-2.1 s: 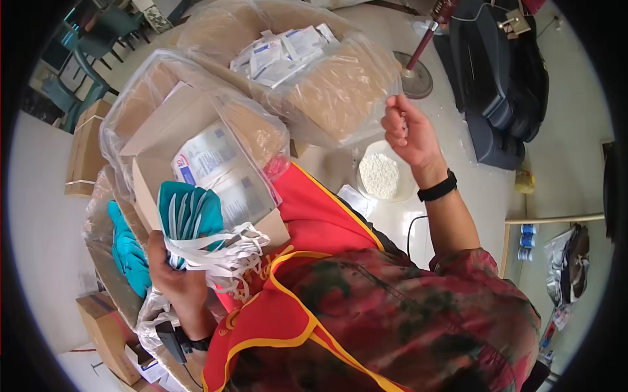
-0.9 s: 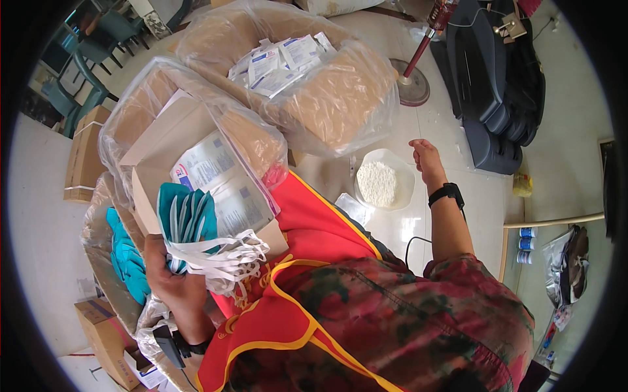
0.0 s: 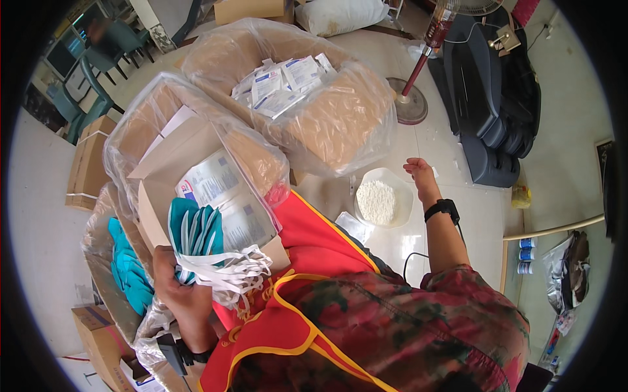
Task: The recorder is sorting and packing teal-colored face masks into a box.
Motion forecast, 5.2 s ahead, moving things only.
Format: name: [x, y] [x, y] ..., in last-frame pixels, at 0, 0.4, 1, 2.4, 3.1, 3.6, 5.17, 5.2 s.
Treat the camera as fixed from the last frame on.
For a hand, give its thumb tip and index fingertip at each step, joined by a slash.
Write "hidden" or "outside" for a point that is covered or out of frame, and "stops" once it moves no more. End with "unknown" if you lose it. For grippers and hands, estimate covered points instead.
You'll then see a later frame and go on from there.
stack of teal face masks: [195, 230] [194, 230] [202, 245] [176, 233] [235, 343] [149, 283] [204, 262] [202, 256]
bundle of white elastic straps: [234, 272] [231, 273] [231, 291] [222, 259] [296, 344] [227, 245] [207, 235] [212, 239]
left hand: [205, 258]/[188, 256] [206, 258]/[187, 259] [224, 270]/[187, 246] [188, 244]/[174, 236] [243, 377]/[229, 384] [158, 315]/[151, 317] [214, 279]/[204, 261] [215, 281]/[204, 265]
right hand: [411, 168]/[407, 161] [397, 157]/[393, 154] [226, 273]/[187, 226] [219, 280]/[210, 284] [332, 342]/[341, 315] [244, 218]/[263, 231] [211, 252]/[207, 243] [218, 249]/[218, 238]

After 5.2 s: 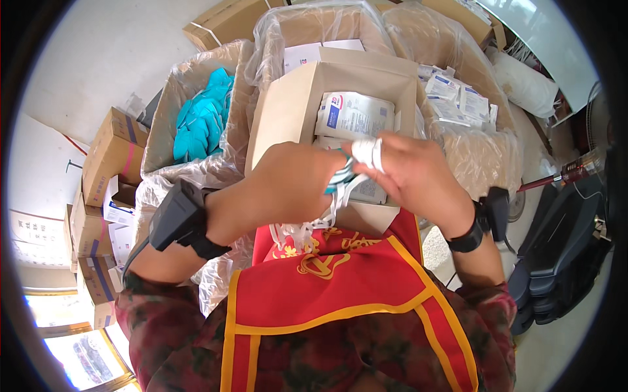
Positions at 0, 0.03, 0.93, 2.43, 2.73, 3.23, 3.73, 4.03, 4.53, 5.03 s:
stack of teal face masks: [339, 174] [338, 168] [321, 103] [282, 139] [328, 141] [360, 136] [358, 166] [317, 119] [309, 131] [303, 197]
bundle of white elastic straps: [365, 157] [364, 164] [374, 159] [426, 175] [389, 184] [336, 212] [345, 236] [351, 186] [346, 189] [356, 205]
left hand: [324, 194]/[331, 172] [323, 197]/[329, 176] [285, 134]/[291, 126] [285, 169]/[273, 125] [317, 156]/[311, 115] [322, 170]/[326, 130] [318, 177]/[341, 174] [290, 144]/[292, 133] [294, 144]/[295, 123] [329, 215]/[334, 194]
right hand: [364, 174]/[365, 164] [365, 177]/[372, 168] [375, 126]/[358, 127] [423, 178]/[409, 177] [405, 143]/[366, 138] [386, 141]/[365, 115] [378, 142]/[345, 138] [383, 167]/[335, 169] [349, 227]/[338, 222] [353, 232]/[335, 215]

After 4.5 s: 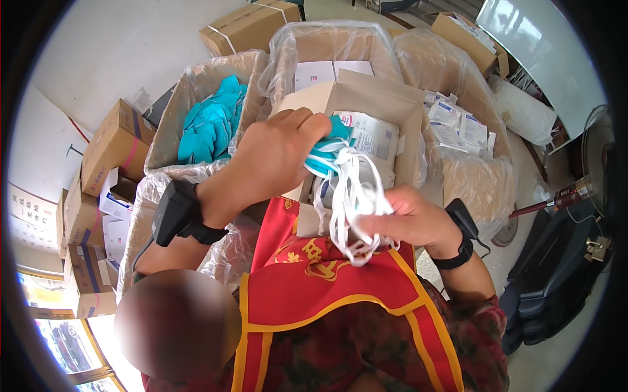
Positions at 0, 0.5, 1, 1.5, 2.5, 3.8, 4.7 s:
stack of teal face masks: [329, 145] [321, 205] [311, 275] [311, 128] [334, 108] [256, 230] [329, 82]
bundle of white elastic straps: [357, 201] [366, 215] [393, 295] [397, 169] [377, 185] [475, 240] [354, 180]
left hand: [313, 156]/[317, 136] [338, 224]/[344, 205] [279, 295]/[274, 289] [286, 158]/[286, 155] [302, 130]/[324, 118] [228, 254]/[228, 247] [306, 102]/[316, 92]
right hand: [358, 235]/[347, 231] [366, 237]/[352, 221] [418, 317]/[436, 300] [408, 154]/[392, 155] [391, 176]/[359, 159] [468, 260]/[461, 243] [364, 175]/[332, 166]

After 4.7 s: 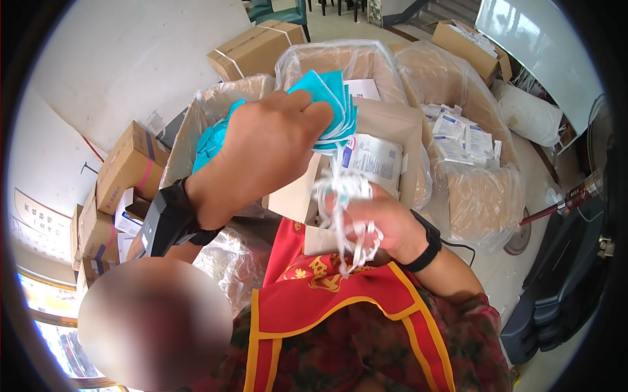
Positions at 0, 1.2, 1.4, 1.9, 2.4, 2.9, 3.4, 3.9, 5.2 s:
stack of teal face masks: [326, 110] [313, 137] [326, 122] [350, 180] [338, 223] [225, 144] stops
bundle of white elastic straps: [348, 206] [392, 177] [349, 204] [386, 186] [432, 211] [398, 169] [338, 184] [111, 224] hidden
left hand: [302, 134]/[308, 126] [284, 175]/[289, 170] [302, 158]/[311, 153] [325, 205]/[326, 187] [294, 236]/[297, 215] [281, 157]/[270, 140] [339, 203]/[330, 161] [124, 223]/[113, 209] [323, 189]/[315, 170]
right hand: [357, 202]/[328, 194] [390, 157]/[374, 160] [355, 168]/[334, 171] [364, 208]/[357, 199] [422, 235]/[415, 223] [390, 184]/[384, 176] [332, 228]/[320, 196] [368, 175]/[362, 172] [361, 205]/[366, 193]

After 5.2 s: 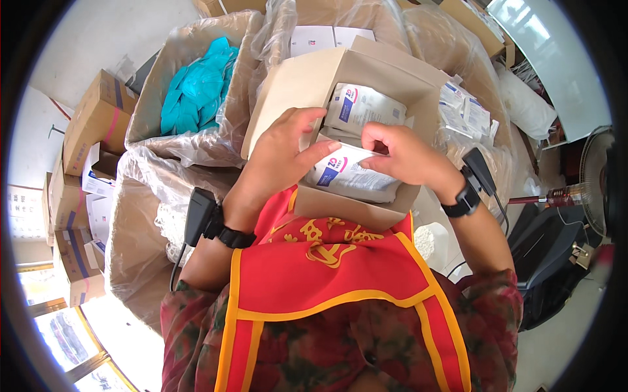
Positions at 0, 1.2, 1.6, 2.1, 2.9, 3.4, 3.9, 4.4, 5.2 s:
white mask packet: [353, 173] [390, 117] [397, 131] [379, 127] [412, 130] [377, 174] [386, 151] [379, 199] [386, 185]
white mask packet: hidden hidden hidden hidden hidden hidden hidden [356, 91] [410, 120]
left hand: [327, 141]/[318, 117] [361, 145]/[357, 144] [354, 120]/[353, 132] [334, 111]/[336, 111] [318, 88]/[322, 93] [328, 80]/[329, 75] [329, 158]/[343, 131] [314, 86]/[325, 81] [359, 136]/[378, 120]
right hand: [366, 164]/[374, 151] [368, 158]/[375, 152] [375, 158]/[378, 155] [388, 175]/[393, 169] [382, 192]/[387, 185] [408, 156]/[407, 152] [407, 126]/[409, 124] [418, 189]/[415, 184] [402, 141]/[401, 127]

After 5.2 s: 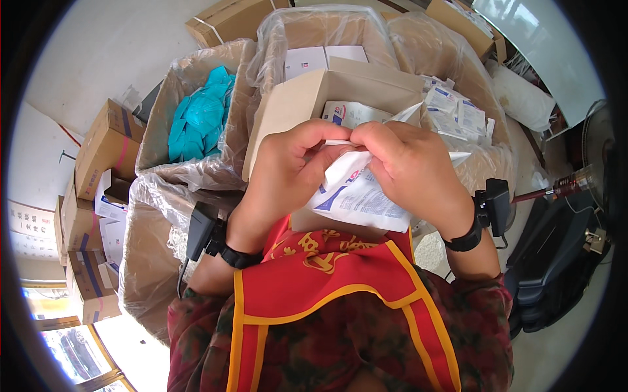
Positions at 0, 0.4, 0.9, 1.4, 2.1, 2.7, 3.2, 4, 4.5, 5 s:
white mask packet: [361, 196] [363, 202] [331, 249] [368, 185] [373, 201] [354, 223] [378, 202] [366, 208] [357, 218] [354, 215]
white mask packet: [378, 132] [378, 131] [354, 157] [387, 111] [374, 131] [366, 162] [360, 134] [370, 130] [361, 109] [352, 104]
single teal face mask: hidden hidden [344, 160] [384, 114] [367, 136] [346, 172] [315, 140] [276, 252] [291, 261] [292, 262]
left hand: [333, 154]/[348, 136] [325, 156]/[340, 149] [276, 100]/[277, 105] [343, 152]/[320, 84] [324, 186]/[340, 170] [337, 184]/[339, 166] [274, 139]/[271, 127] [328, 202]/[339, 188] [336, 206]/[355, 184] [332, 205]/[344, 179]
right hand: [373, 153]/[367, 141] [374, 161]/[362, 151] [362, 236]/[363, 230] [390, 147]/[391, 143] [385, 149]/[391, 146] [366, 183]/[372, 179] [397, 148]/[398, 148] [376, 160]/[384, 158] [367, 172]/[364, 166] [362, 166]/[357, 156]

